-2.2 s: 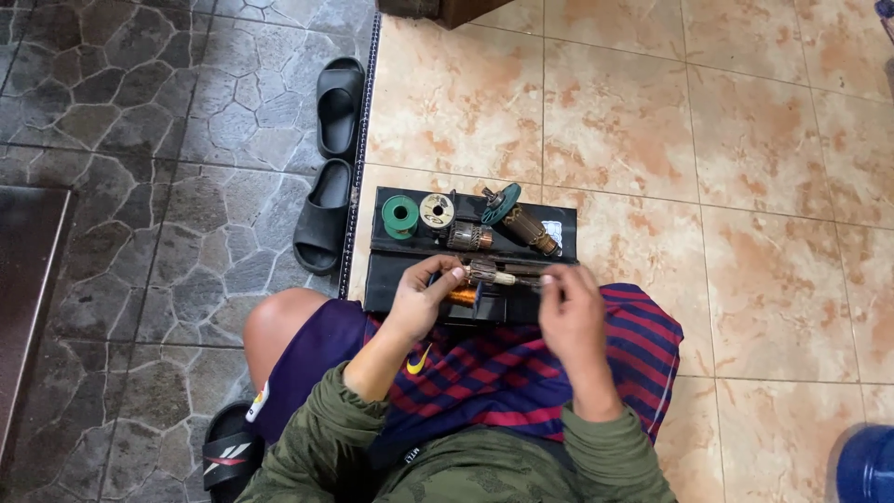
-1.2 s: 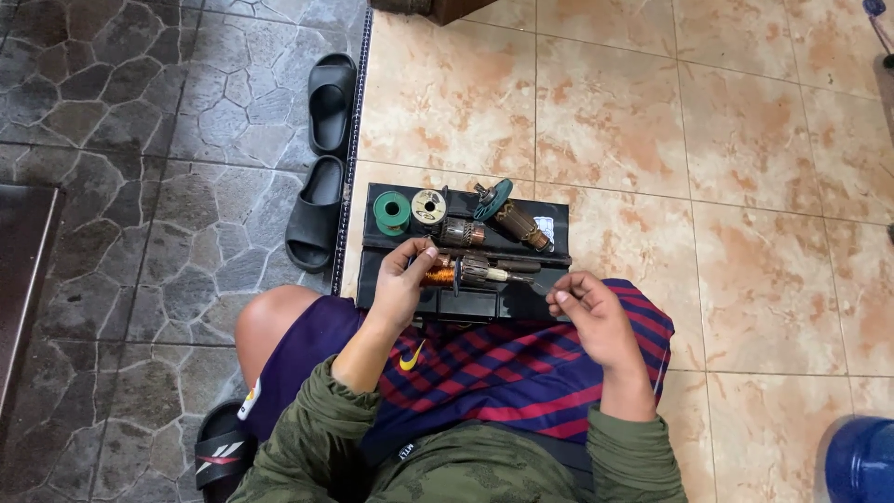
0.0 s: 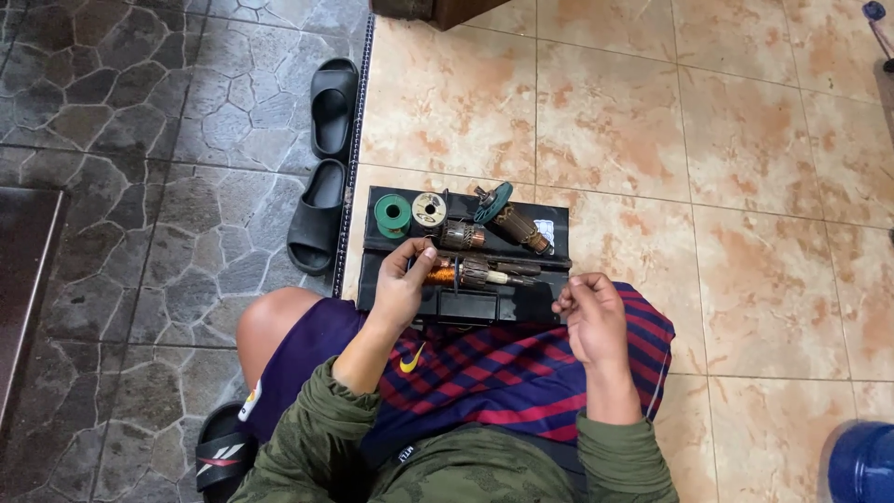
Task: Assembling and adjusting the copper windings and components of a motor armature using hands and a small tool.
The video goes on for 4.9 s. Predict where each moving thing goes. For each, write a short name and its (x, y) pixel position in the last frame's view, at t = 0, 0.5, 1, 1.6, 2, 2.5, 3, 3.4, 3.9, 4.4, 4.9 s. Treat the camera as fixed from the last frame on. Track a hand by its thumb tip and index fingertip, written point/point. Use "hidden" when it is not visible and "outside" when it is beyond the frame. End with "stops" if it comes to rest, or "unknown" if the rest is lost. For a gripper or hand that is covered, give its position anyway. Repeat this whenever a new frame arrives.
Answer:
blue spool of copper wire: (443, 274) (448, 304) (443, 311) (459, 328) (464, 333) (459, 326) (458, 288) (480, 313) (466, 314) (463, 282) (455, 283)
left hand: (434, 250)/(441, 256) (454, 278)/(456, 282) (455, 286)/(458, 286) (468, 303)/(472, 308) (471, 310)/(472, 314) (473, 305)/(477, 307) (465, 286)/(442, 280) (466, 324)/(472, 295) (457, 321)/(472, 295) (467, 294)/(442, 287) (454, 270)/(463, 271)
right hand: (573, 279)/(576, 283) (617, 275)/(621, 275) (612, 282)/(626, 279) (538, 284)/(536, 275) (520, 340)/(516, 312) (490, 300)/(487, 310) (484, 307)/(481, 319) (504, 296)/(503, 309) (495, 297)/(488, 302) (479, 301)/(474, 291) (483, 301)/(488, 287)

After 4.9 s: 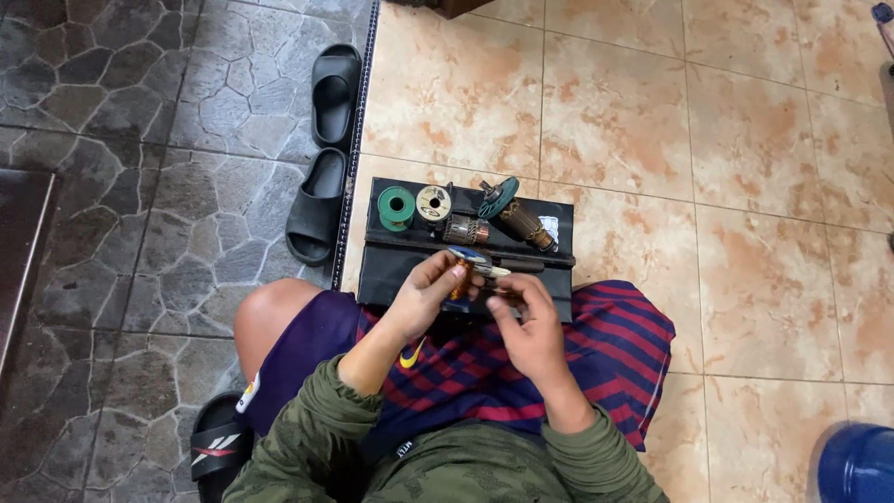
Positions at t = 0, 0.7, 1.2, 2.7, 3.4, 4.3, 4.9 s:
blue spool of copper wire: (461, 281) (465, 286) (461, 289) (459, 288) (457, 288) (469, 297) (463, 292)
left hand: (460, 268)/(469, 269) (461, 275)/(478, 269) (463, 278)/(477, 275) (459, 281)/(478, 274) (456, 280)/(475, 273) (468, 290)/(486, 278) (459, 282)/(475, 275)
right hand: (490, 300)/(495, 286) (545, 282)/(522, 273) (510, 288)/(498, 289) (509, 286)/(506, 281) (514, 286)/(515, 283) stops

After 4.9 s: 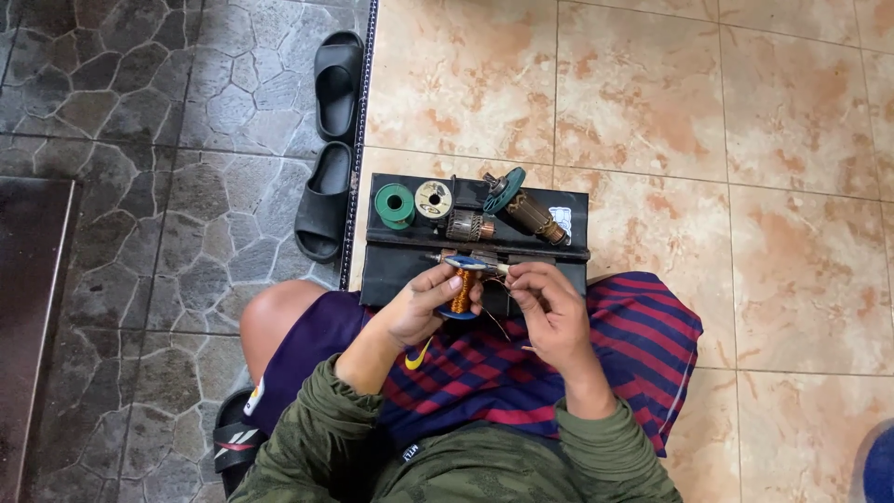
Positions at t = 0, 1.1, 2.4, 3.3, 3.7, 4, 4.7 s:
blue spool of copper wire: (462, 288) (458, 288) (452, 282) (457, 285) (451, 277) stops
left hand: (458, 278)/(476, 269) (454, 279)/(474, 268) (457, 284)/(466, 284) (462, 287)/(468, 290) (457, 278)/(463, 283) (456, 278)/(462, 281) (451, 273)/(465, 273)
right hand: (516, 284)/(513, 284) (518, 280)/(513, 290) (517, 278)/(519, 274) (523, 287)/(516, 285) (513, 300)/(498, 293) (502, 307)/(497, 306) (569, 264)/(561, 271)

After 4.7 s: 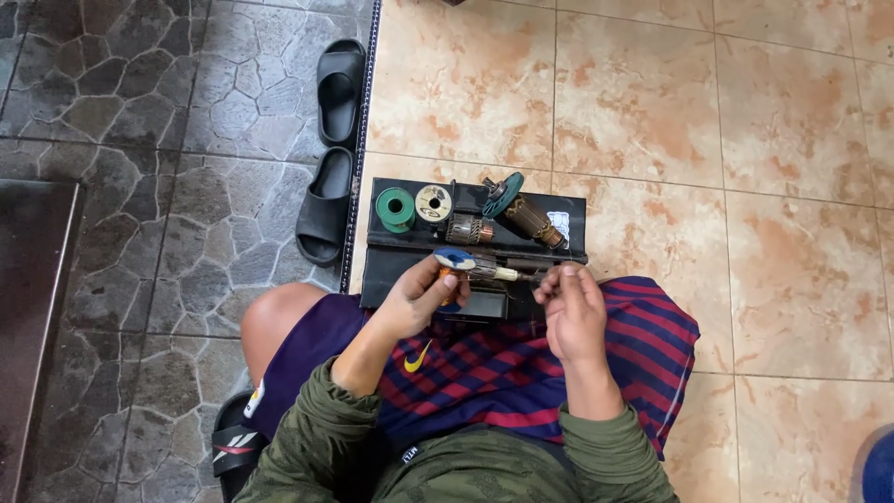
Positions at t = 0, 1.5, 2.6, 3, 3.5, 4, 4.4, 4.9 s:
blue spool of copper wire: (450, 279) (478, 294) (464, 281) (459, 271) (462, 303) (465, 306) (464, 310) (467, 319)
left hand: (453, 275)/(466, 275) (463, 311)/(476, 279) (456, 298)/(450, 272) (454, 283)/(443, 268) (465, 306)/(470, 286) (467, 285)/(464, 294) (468, 284)/(470, 282) (469, 287)/(481, 282)
right hand: (569, 267)/(561, 273) (491, 306)/(504, 280) (488, 299)/(478, 303) (492, 295)/(485, 302) (487, 281)/(483, 292) (502, 290)/(497, 258) (485, 291)/(479, 279) (483, 283)/(488, 273)

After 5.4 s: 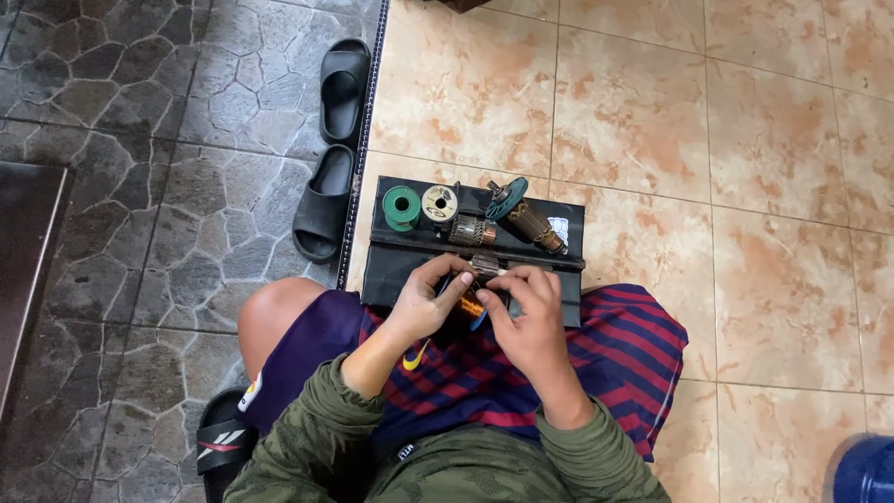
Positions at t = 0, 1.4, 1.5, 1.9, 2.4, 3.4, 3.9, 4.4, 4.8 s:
blue spool of copper wire: (469, 305) (468, 305) (469, 307) (477, 309) (471, 303) (479, 330) (474, 339) (454, 344) (459, 330)
left hand: (468, 277)/(475, 275) (474, 281)/(476, 286) (473, 280)/(476, 286) (477, 283)/(479, 287) (469, 275)/(472, 282) (485, 302)/(486, 309) (483, 338)/(478, 325) (467, 321)/(461, 327) (470, 318)/(462, 313)
right hand: (480, 290)/(489, 286) (486, 279)/(485, 283) (481, 279)/(487, 285) (495, 288)/(490, 296) (504, 282)/(505, 280) (529, 273)/(527, 274) (564, 268)/(561, 271) (544, 266)/(550, 254) (487, 312)/(486, 291)

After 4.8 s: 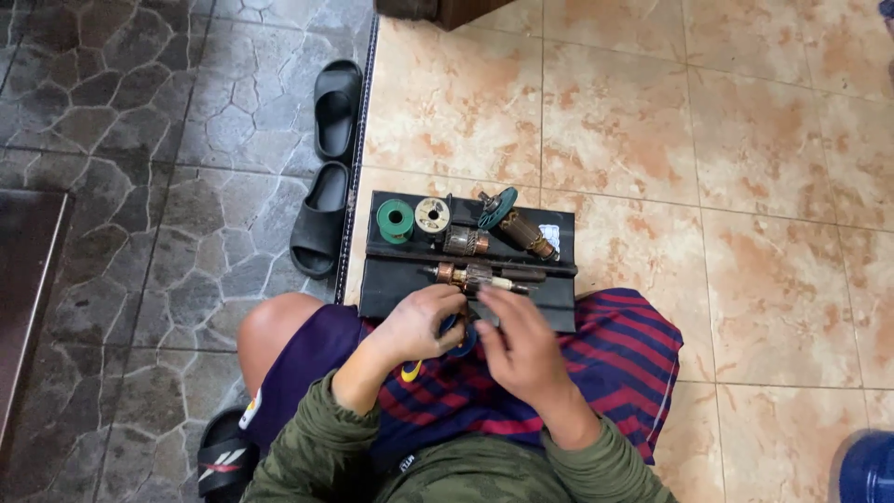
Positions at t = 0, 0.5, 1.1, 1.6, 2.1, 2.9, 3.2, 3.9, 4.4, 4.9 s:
blue spool of copper wire: (454, 337) (446, 280) (425, 264) (433, 264) (429, 266) (418, 261) (420, 259) (416, 257) (409, 250) (422, 259)
left hand: (464, 324)/(457, 319) (450, 276)/(432, 280) (417, 261)/(407, 255) (439, 265)/(423, 262) (450, 271)/(411, 272) (440, 260)/(404, 266) (439, 256)/(402, 264) (434, 254)/(399, 262) (427, 248)/(395, 258) (446, 262)/(410, 268)
right hand: (481, 317)/(478, 297) (463, 320)/(462, 327) (454, 295)/(448, 293) (454, 286)/(449, 284) (462, 277)/(463, 273) (463, 274)/(470, 267) (464, 276)/(471, 269) (465, 281)/(471, 266) (464, 278)/(462, 267) (462, 267)/(462, 268)

